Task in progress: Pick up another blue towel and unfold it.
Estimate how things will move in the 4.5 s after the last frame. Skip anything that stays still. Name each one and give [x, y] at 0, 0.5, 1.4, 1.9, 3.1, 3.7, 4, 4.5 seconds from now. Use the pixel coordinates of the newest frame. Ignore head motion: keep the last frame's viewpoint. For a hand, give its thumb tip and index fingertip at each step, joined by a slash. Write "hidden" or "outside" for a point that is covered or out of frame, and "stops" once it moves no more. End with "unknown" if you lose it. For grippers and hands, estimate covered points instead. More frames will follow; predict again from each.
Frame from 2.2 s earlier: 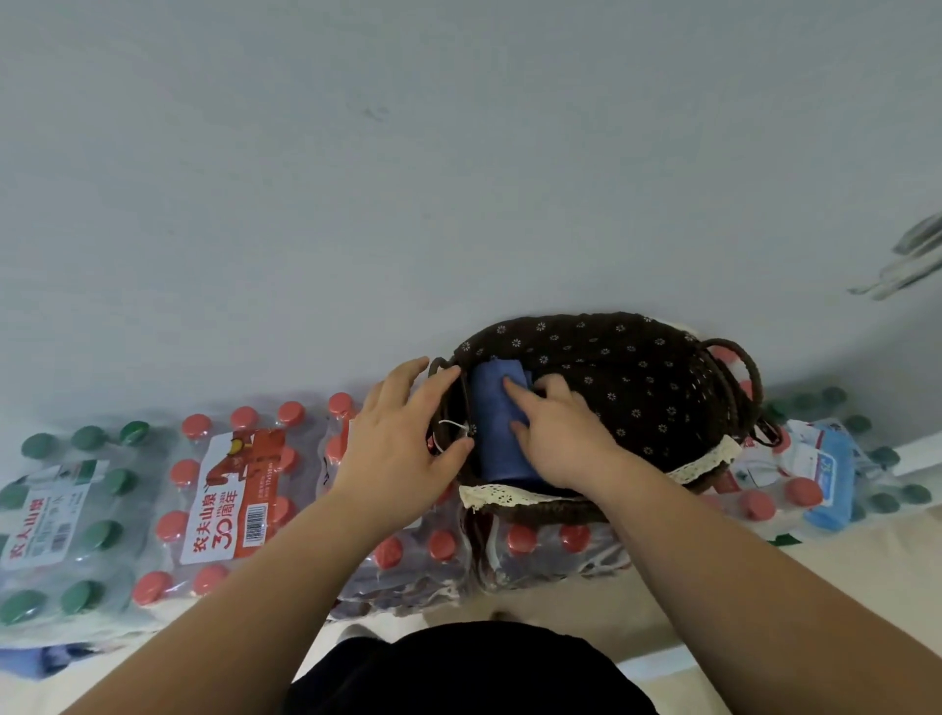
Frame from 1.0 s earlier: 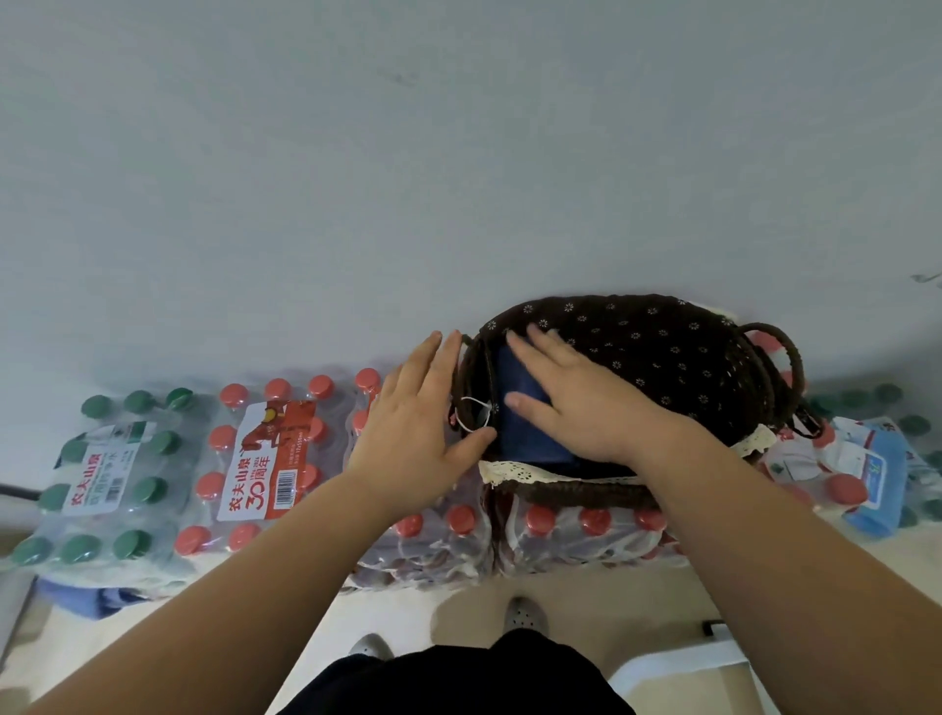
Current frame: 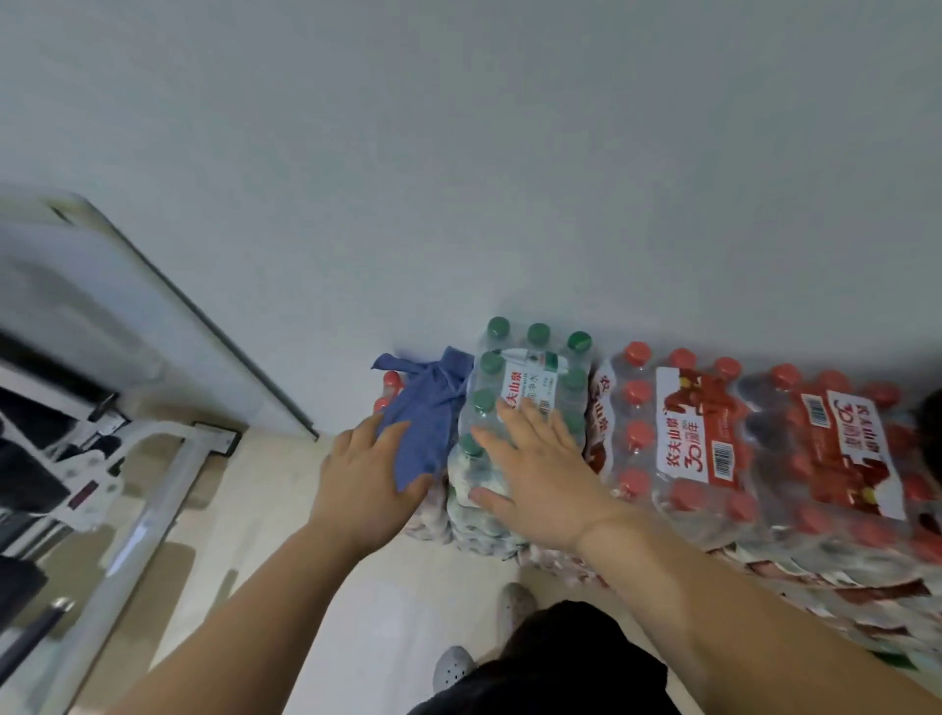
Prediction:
blue towel with embossed logo: [427, 408] [427, 408] [415, 418] [414, 420] [370, 430] [277, 479] [191, 624] [246, 689]
left hand: [430, 473]/[404, 427] [332, 439]/[312, 402] [349, 421]/[357, 426] [356, 431]/[351, 433] [371, 381]/[379, 375] [200, 444]/[225, 422] [128, 544]/[108, 554] outside/[117, 690]
right hand: [468, 486]/[474, 418] [378, 435]/[375, 388] [353, 449]/[384, 418] [373, 448]/[403, 420] [383, 373]/[357, 361] [247, 433]/[220, 436] [152, 525]/[121, 542] [269, 674]/[262, 682]

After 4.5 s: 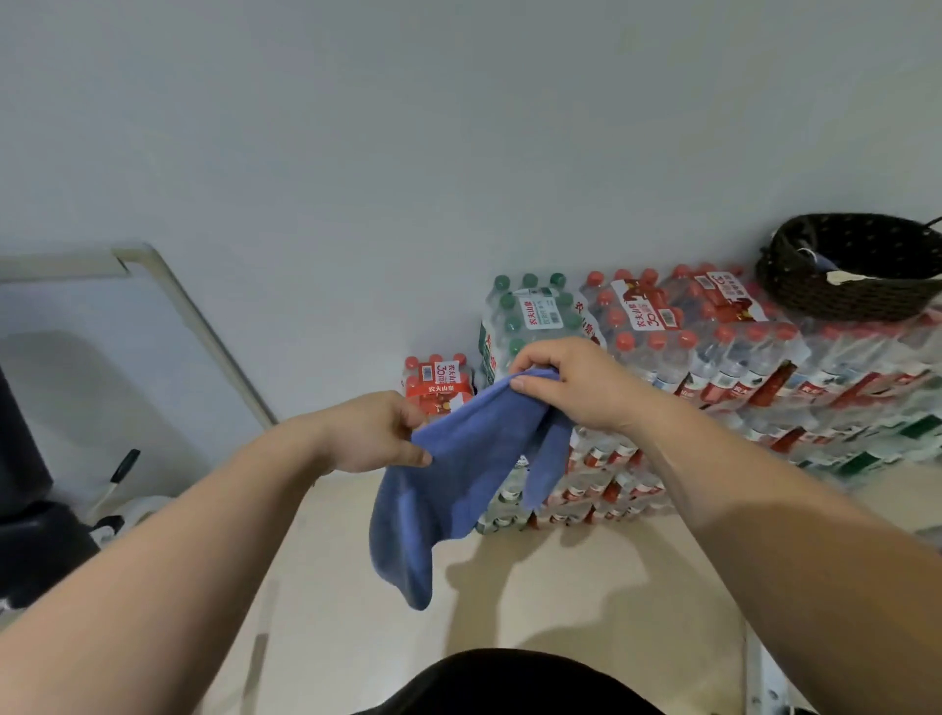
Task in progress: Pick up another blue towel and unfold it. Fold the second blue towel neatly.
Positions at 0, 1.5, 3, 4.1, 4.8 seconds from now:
blue towel with embossed logo: [459, 472] [632, 357] [639, 318] [634, 302] [620, 305]
left hand: [429, 458]/[404, 453] [557, 307]/[546, 319] [663, 299]/[632, 271] [500, 326]/[507, 336] [503, 320]/[506, 327]
right hand: [513, 380]/[510, 385] [743, 307]/[745, 320] [685, 292]/[689, 269] [527, 325]/[519, 296] [528, 331]/[517, 298]

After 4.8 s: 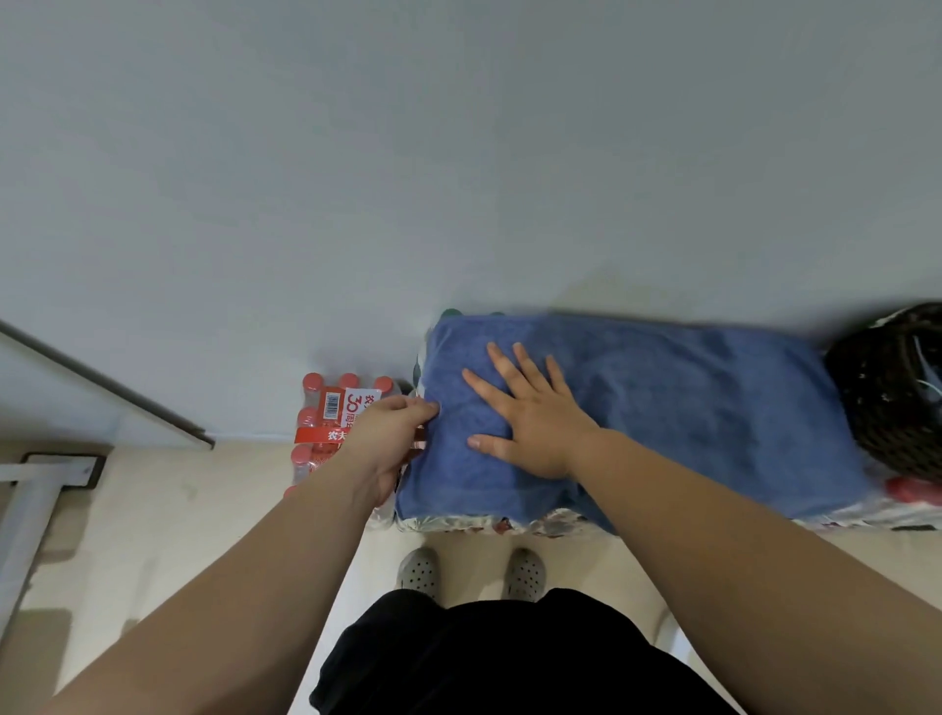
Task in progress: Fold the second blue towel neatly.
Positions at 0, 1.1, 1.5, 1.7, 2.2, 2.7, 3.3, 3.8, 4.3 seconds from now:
blue towel with embossed logo: [626, 420] [652, 415] [585, 408] [576, 411] [622, 426] [674, 414] [726, 419] [726, 422] [714, 430]
left hand: [436, 407]/[439, 414] [461, 433]/[440, 402] [357, 469]/[362, 469] [343, 468]/[343, 465] [543, 467]/[545, 441] [731, 481]/[735, 468] [783, 500]/[807, 458] [815, 481]/[816, 462] [631, 477]/[598, 467]
right hand: [471, 436]/[467, 366] [474, 319]/[478, 329] [369, 310]/[386, 289] [360, 308]/[373, 288] [530, 324]/[539, 273] [696, 356]/[687, 308] [744, 369]/[731, 312] [750, 385]/[756, 336] [626, 366]/[609, 345]

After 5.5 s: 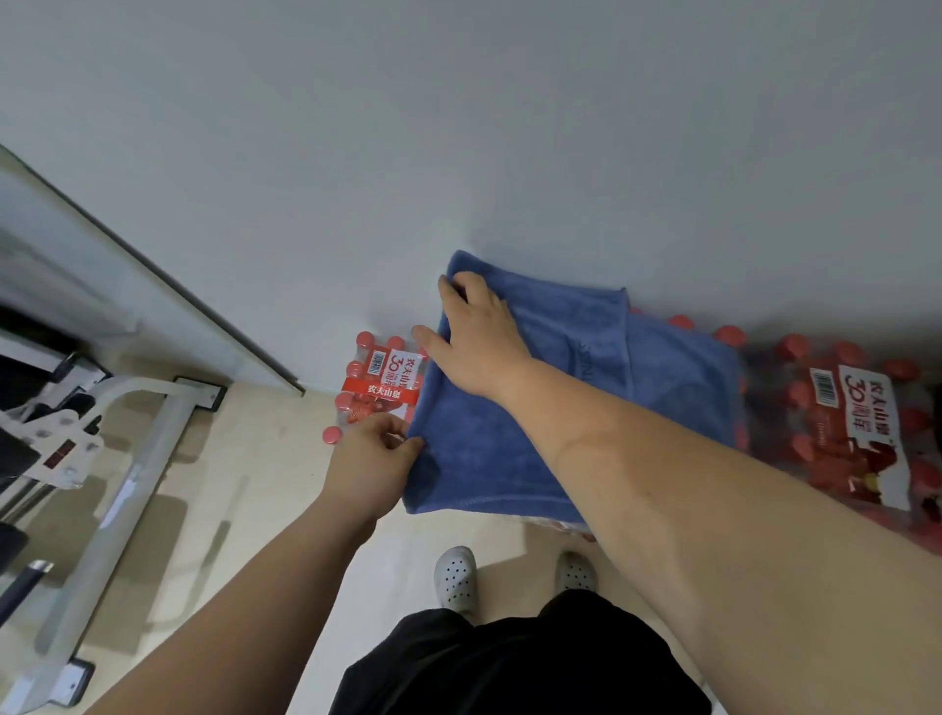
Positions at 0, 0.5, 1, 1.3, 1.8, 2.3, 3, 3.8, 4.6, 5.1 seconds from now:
blue towel with embossed logo: [552, 391] [540, 397] [560, 396] [570, 398] [561, 396] [559, 399] [583, 409] [593, 408] [585, 409] [597, 419]
left hand: [413, 437]/[416, 443] [456, 413]/[435, 377] [623, 464]/[601, 386] [666, 500]/[616, 418] [619, 499]/[615, 475] [614, 482]/[618, 472] [692, 530]/[678, 533] [698, 524]/[658, 520] [529, 305]/[527, 297] [523, 323]/[536, 312]
right hand: [417, 326]/[446, 275] [577, 358]/[621, 318] [635, 366]/[670, 319] [641, 362]/[666, 313] [587, 333]/[584, 324] [609, 340]/[600, 316] [687, 386]/[698, 348] [690, 399]/[709, 355] [690, 335]/[667, 296] [723, 362]/[721, 350]

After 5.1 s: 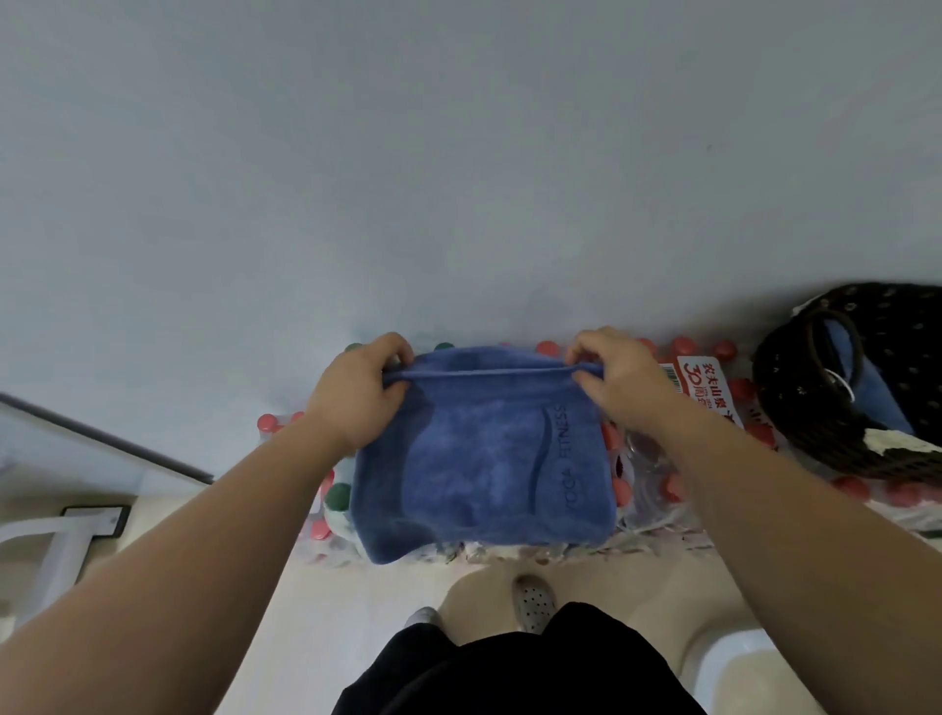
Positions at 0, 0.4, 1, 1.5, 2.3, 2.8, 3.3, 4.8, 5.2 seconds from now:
blue towel with embossed logo: [483, 454] [488, 487] [635, 658] outside [542, 623] [464, 495] [465, 451] [460, 446] [457, 445]
left hand: [398, 381]/[406, 369] [391, 411]/[369, 421] [422, 593]/[426, 612] [442, 660]/[449, 698] [347, 528]/[369, 527] [321, 397]/[343, 394] [353, 359]/[364, 359] [357, 496]/[344, 500] [411, 448]/[393, 390]
right hand: [580, 376]/[572, 368] [627, 419]/[631, 413] [817, 599]/[843, 611] [935, 649]/outside [704, 531]/[715, 544] [597, 401]/[596, 404] [575, 356]/[576, 353] [568, 512]/[573, 514] [468, 445]/[509, 391]

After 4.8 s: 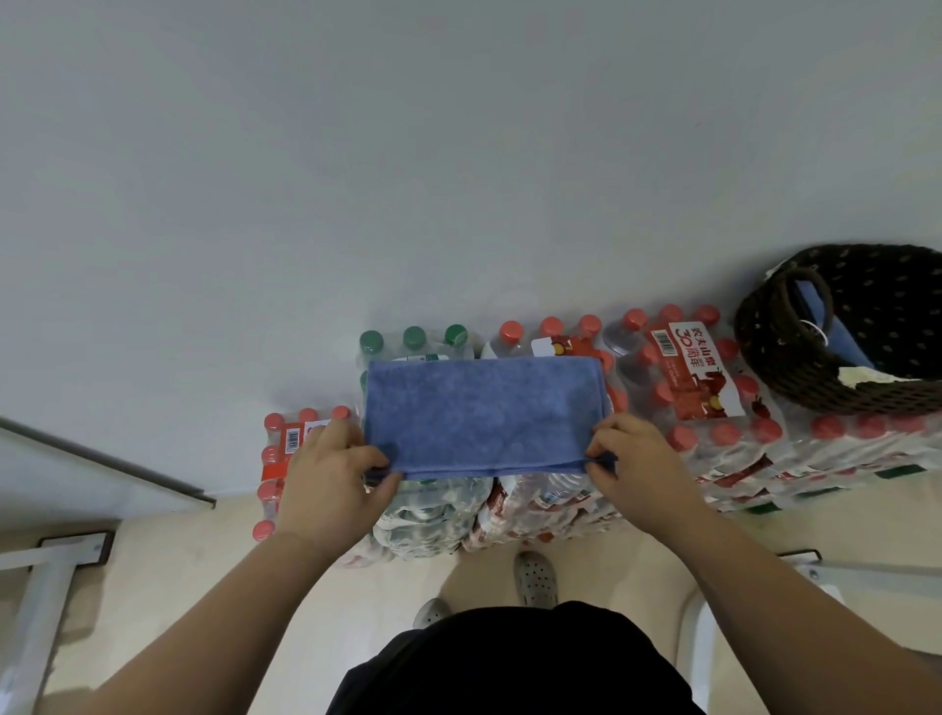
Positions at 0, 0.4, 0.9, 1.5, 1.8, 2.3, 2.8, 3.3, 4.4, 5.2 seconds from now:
blue towel with embossed logo: [486, 416] [483, 415] [492, 398] [494, 399] [509, 391] [561, 368] [575, 386] [565, 383] [547, 362] [577, 372]
left hand: [395, 469]/[382, 475] [442, 420]/[416, 369] [444, 407]/[415, 354] [427, 424]/[400, 378] [452, 405]/[425, 347] [618, 384]/[597, 329] [597, 378]/[573, 339] [620, 398]/[604, 340] [521, 350]/[502, 343] [572, 372]/[573, 355]
right hand: [589, 468]/[595, 468] [495, 413]/[525, 363] [499, 398]/[526, 346] [456, 414]/[484, 355] [486, 392]/[512, 342] [626, 392]/[602, 374] [643, 373]/[623, 354] [611, 378]/[596, 333] [561, 442]/[536, 379] [594, 436]/[565, 398]

